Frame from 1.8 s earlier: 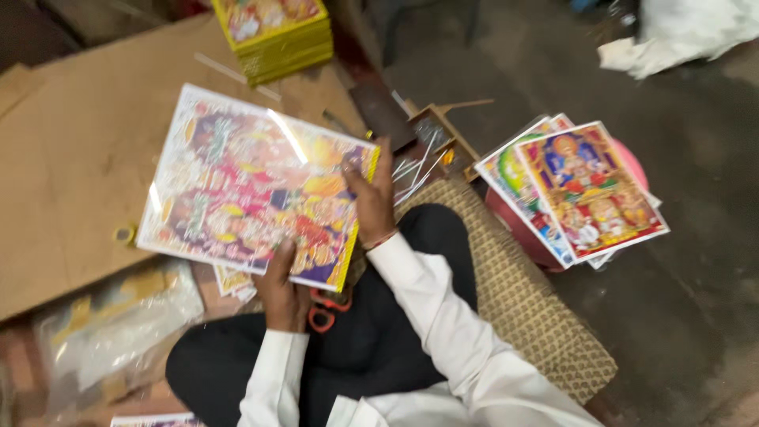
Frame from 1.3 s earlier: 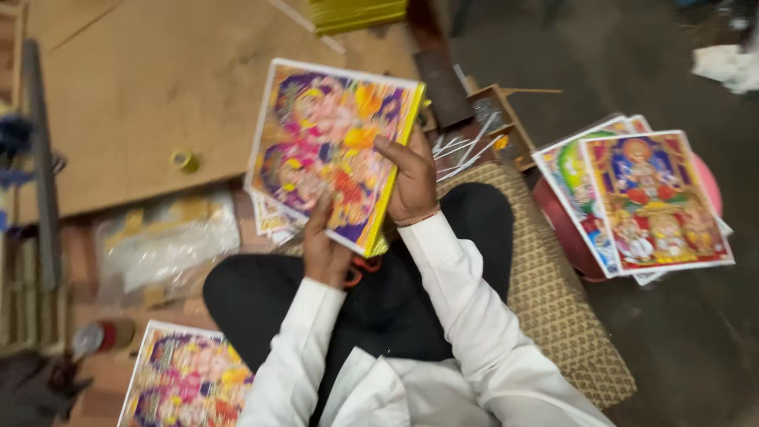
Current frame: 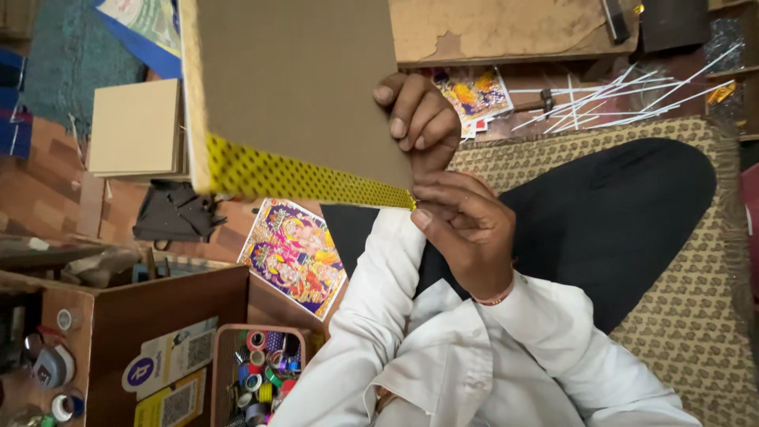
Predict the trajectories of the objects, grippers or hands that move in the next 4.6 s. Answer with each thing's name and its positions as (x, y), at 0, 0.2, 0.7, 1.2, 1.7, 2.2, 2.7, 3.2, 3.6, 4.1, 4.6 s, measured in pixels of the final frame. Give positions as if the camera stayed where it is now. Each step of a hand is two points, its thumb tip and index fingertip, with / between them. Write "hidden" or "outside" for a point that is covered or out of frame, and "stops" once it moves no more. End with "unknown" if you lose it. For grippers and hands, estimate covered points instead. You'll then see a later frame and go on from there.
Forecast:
deity picture board with yellow taped edge: (296, 83) (310, 108) (329, 138) (336, 140) (356, 148) (437, 162) (334, 97) (354, 99) (401, 98) (415, 102) (315, 119)
left hand: (381, 93)/(383, 107) (387, 101)/(386, 112) (399, 109)/(396, 124) (397, 104)/(397, 124) (390, 113)/(400, 118) (393, 115)/(439, 103) (379, 97)/(387, 99) (383, 101)/(394, 102) (369, 105)/(400, 104) (389, 113)/(417, 117) (389, 112)/(402, 120)
right hand: (420, 213)/(418, 189) (422, 214)/(418, 200) (424, 219)/(422, 210) (438, 209)/(434, 208) (430, 222)/(425, 214) (435, 215)/(438, 219) (445, 197)/(439, 191) (426, 217)/(427, 208) (434, 213)/(426, 209) (434, 212)/(420, 209) (430, 194)/(403, 210)

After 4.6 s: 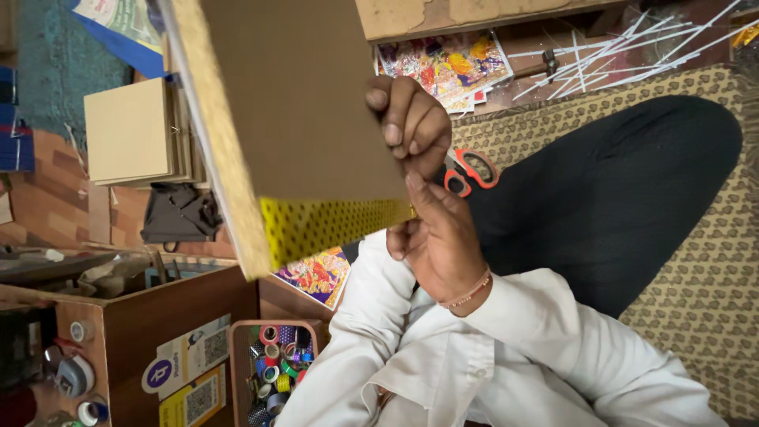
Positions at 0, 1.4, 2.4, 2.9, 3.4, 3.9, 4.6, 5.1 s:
deity picture board with yellow taped edge: (291, 113) (356, 29) (433, 76) (482, 150) (451, 126) outside (450, 15) (447, 13)
left hand: (369, 97)/(383, 105) (352, 100)/(371, 71) (391, 139)/(400, 107) (375, 144)/(392, 119) (358, 120)/(366, 107) (451, 56)/(439, 52) (416, 85)/(406, 76) (417, 75)/(388, 63)
right hand: (422, 180)/(396, 199) (397, 255)/(418, 177) (621, 70)/(615, 56) (671, 66)/(650, 56) (669, 12)/outside (533, 25)/(531, 30) (507, 61)/(516, 33) (505, 62)/(528, 28)

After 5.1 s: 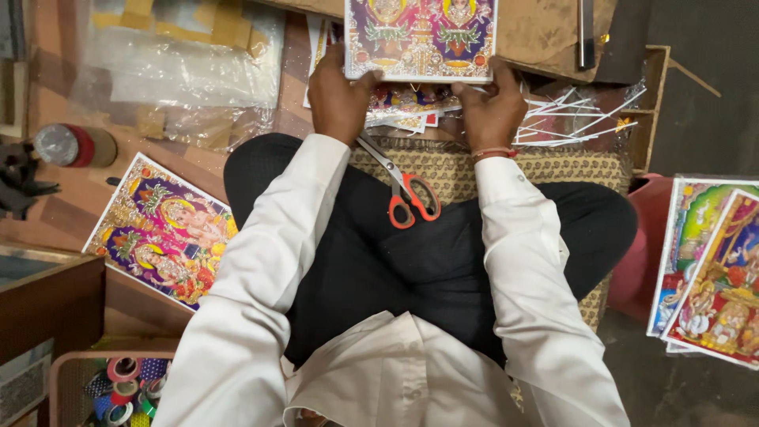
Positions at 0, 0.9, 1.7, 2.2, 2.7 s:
left hand: (374, 74)/(342, 47) (360, 69)/(343, 49) stops
right hand: (461, 91)/(489, 65) (482, 76)/(503, 58) (483, 73)/(490, 61) stops

